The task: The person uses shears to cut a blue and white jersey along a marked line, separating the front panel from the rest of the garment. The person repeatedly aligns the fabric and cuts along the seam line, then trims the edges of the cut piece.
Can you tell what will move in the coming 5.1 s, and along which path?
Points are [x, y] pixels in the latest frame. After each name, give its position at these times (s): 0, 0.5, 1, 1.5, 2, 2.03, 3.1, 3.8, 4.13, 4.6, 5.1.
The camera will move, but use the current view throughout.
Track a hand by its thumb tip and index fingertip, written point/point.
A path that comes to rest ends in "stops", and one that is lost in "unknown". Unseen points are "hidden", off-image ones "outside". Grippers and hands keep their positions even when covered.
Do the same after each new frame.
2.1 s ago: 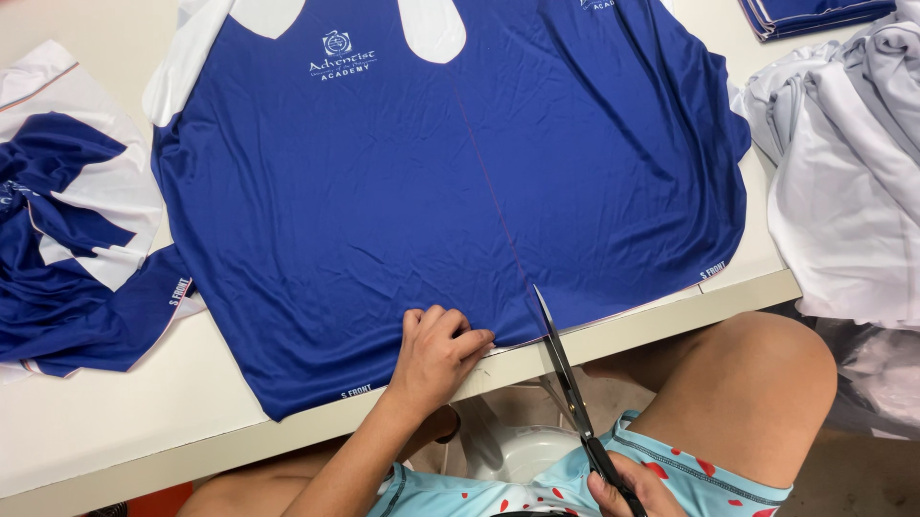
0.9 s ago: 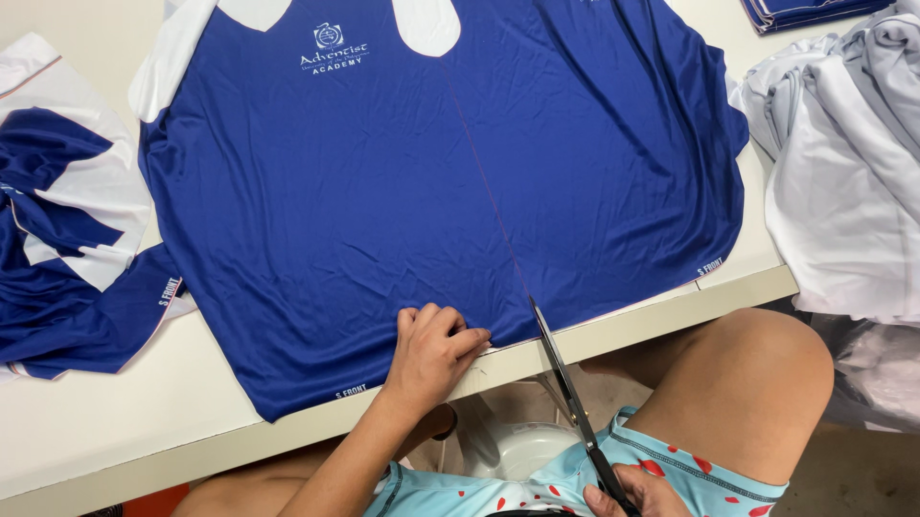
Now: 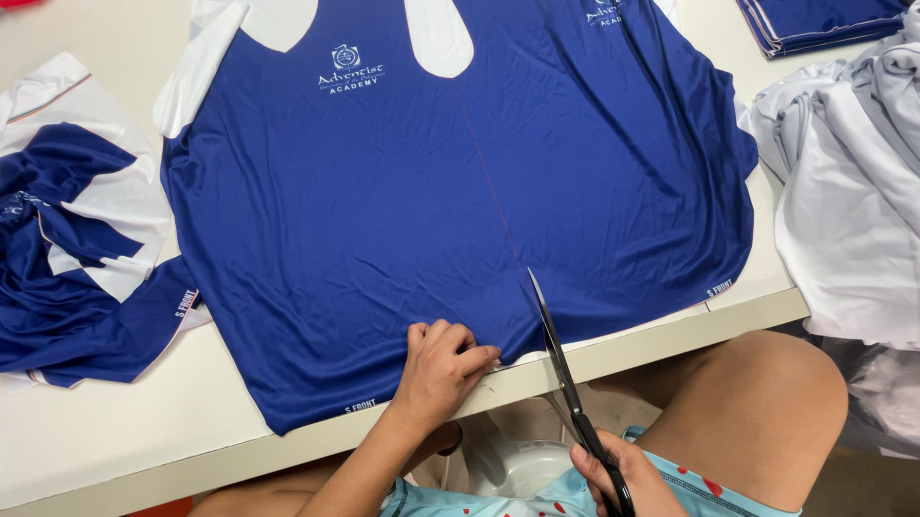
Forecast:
black-handled shears: [569, 395] [569, 396] [570, 398] [557, 361] [557, 362] [557, 364] [545, 323] [543, 324] [543, 324] [533, 287] [533, 282]
right hand: [570, 444]/[581, 471] [568, 450]/[578, 471] [572, 458]/[586, 479] [560, 405]/[569, 436] [558, 407]/[568, 435] [557, 407]/[569, 435] [556, 358]/[570, 395] [540, 361]/[552, 391] [538, 365]/[546, 391] [533, 317]/[550, 352] [535, 309]/[549, 347]

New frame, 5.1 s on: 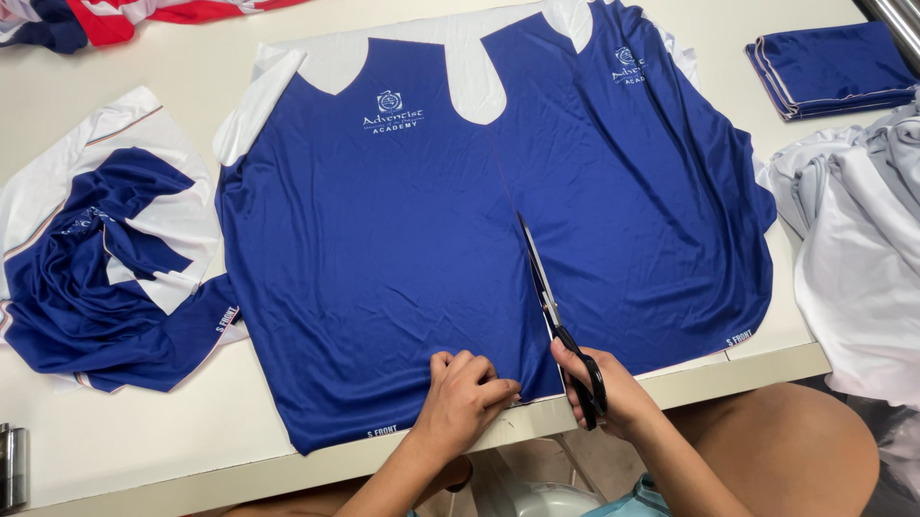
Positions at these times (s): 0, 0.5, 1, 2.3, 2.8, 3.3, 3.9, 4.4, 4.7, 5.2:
black-handled shears: [553, 314] [551, 314] [548, 312] [540, 269] [533, 250] [531, 250] [527, 231] [523, 226] [524, 220] [518, 203]
right hand: [555, 340]/[568, 379] [548, 340]/[571, 374] [543, 343]/[563, 375] [534, 289]/[553, 327] [527, 264]/[545, 301] [519, 270]/[540, 299] [520, 244]/[541, 281] [511, 244]/[537, 273] [515, 235]/[539, 271] [509, 212]/[531, 248]

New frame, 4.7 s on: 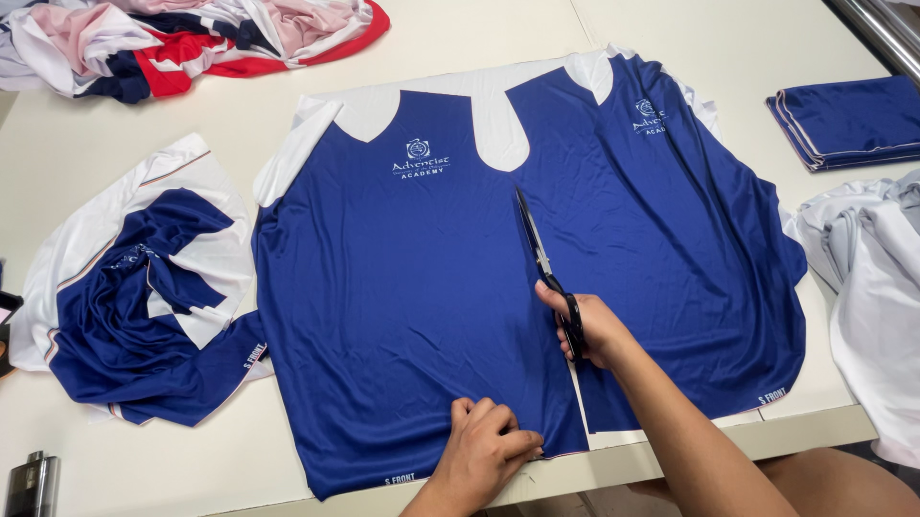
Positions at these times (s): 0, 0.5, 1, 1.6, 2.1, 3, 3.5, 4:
black-handled shears: [546, 269] [540, 251] [537, 250] [550, 257] [658, 302] [682, 271] [732, 313] [640, 457]
blue jersey front panel with logo: [414, 294] [414, 295] [412, 296] [413, 300] [407, 307] [410, 383] [400, 392] [390, 393]
blue and white jersey fabric: [670, 260] [670, 260] [670, 260] [670, 260] [670, 277] [674, 345] [653, 352] [657, 331]
left hand: [539, 454]/[538, 446] [541, 459]/[539, 448] [539, 459]/[537, 449] [539, 458]/[535, 442] [465, 419]/[465, 404] [391, 328]/[371, 280] [378, 370]/[329, 325] [468, 470]/[425, 385]
right hand: [537, 284]/[561, 319] [531, 260]/[553, 295] [525, 264]/[550, 295] [545, 275]/[573, 308] [660, 352]/[703, 343] [684, 331]/[725, 316] [731, 379]/[781, 379] [669, 513]/outside

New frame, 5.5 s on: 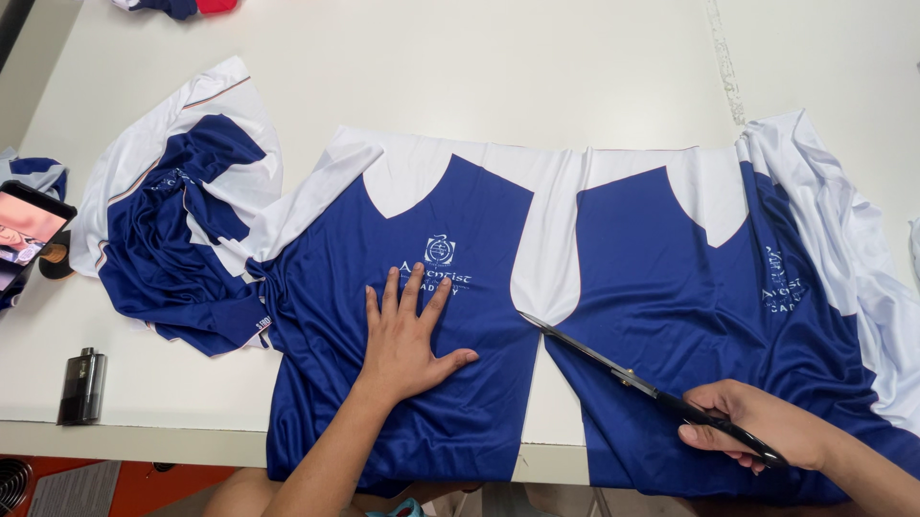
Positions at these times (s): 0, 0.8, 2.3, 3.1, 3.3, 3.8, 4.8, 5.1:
black-handled shears: [640, 385] [639, 389] [601, 420] [603, 423] [594, 428] [572, 431] [548, 431] [536, 436]
right hand: [678, 429]/[715, 441] [675, 437]/[717, 447] [626, 477]/[654, 503] [619, 482]/[653, 502] [609, 484]/[625, 506] [581, 486]/[583, 516] [538, 475]/[556, 512] [524, 476]/[536, 513]

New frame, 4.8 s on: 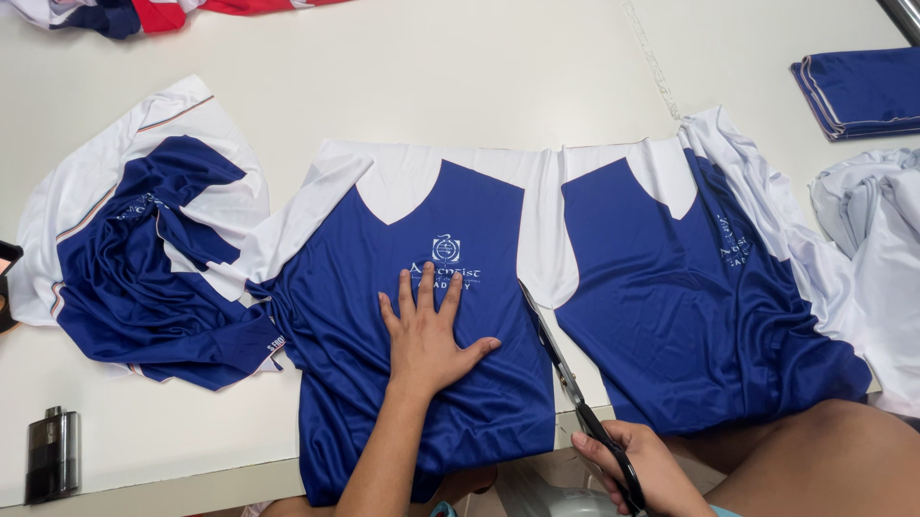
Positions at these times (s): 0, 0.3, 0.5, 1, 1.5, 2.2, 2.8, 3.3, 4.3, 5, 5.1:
black-handled shears: [574, 393] [564, 399] [559, 398] [547, 380] [543, 380] [533, 359] [523, 352] [527, 347] [527, 333] [525, 310] [525, 309]
left hand: [497, 342]/[454, 275] [486, 331]/[455, 276] [477, 327]/[458, 283] [473, 328]/[443, 284] [471, 329]/[442, 285] [469, 334]/[442, 286] stops
right hand: [574, 434]/[594, 465] [561, 437]/[576, 470] [555, 435]/[571, 470] [544, 413]/[556, 455] [532, 415]/[547, 453] [522, 387]/[528, 430] [505, 378]/[513, 418] [507, 372]/[515, 411] [513, 352]/[519, 393] [506, 329]/[518, 367] [506, 330]/[516, 367]

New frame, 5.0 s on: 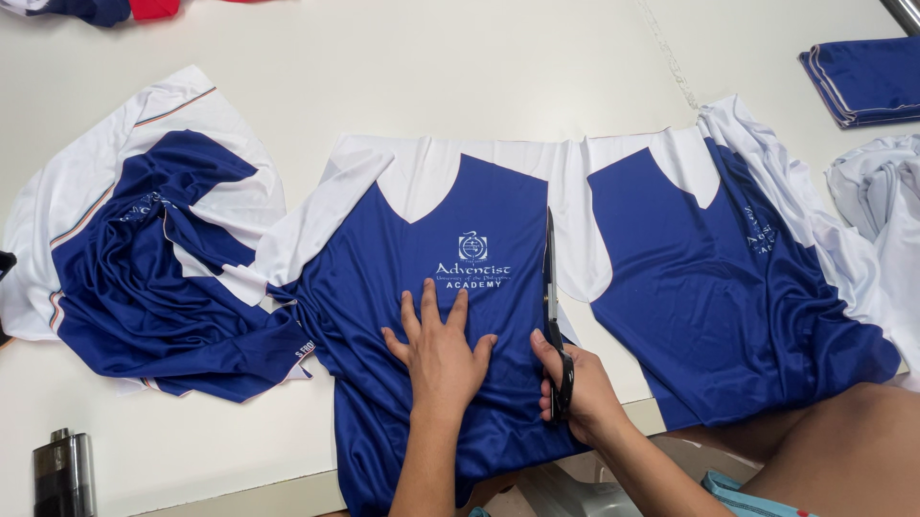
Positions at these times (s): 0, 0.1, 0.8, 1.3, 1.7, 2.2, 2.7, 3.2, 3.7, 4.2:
black-handled shears: [552, 313] [552, 312] [552, 282] [554, 284] [553, 262] [552, 243] [552, 220] [545, 207] [669, 243] hidden
blue jersey front panel with logo: [447, 325] [447, 324] [449, 325] [449, 324] [449, 324] [448, 325] [449, 328] [445, 337] [488, 350] [461, 361]
left hand: [492, 341]/[462, 291] [492, 341]/[462, 291] [492, 342]/[461, 291] [492, 342]/[461, 291] [492, 342]/[461, 291] [491, 343]/[459, 292] [492, 347]/[459, 295] [484, 351]/[449, 302] [483, 372]/[405, 321] [402, 322]/[403, 310]
right hand: [534, 333]/[547, 371] [534, 333]/[545, 371] [539, 300]/[546, 342] [537, 302]/[547, 341] [539, 277]/[547, 318] [541, 256]/[549, 300] [539, 230]/[550, 269] [535, 213]/[545, 255] [671, 263]/[678, 299] unknown

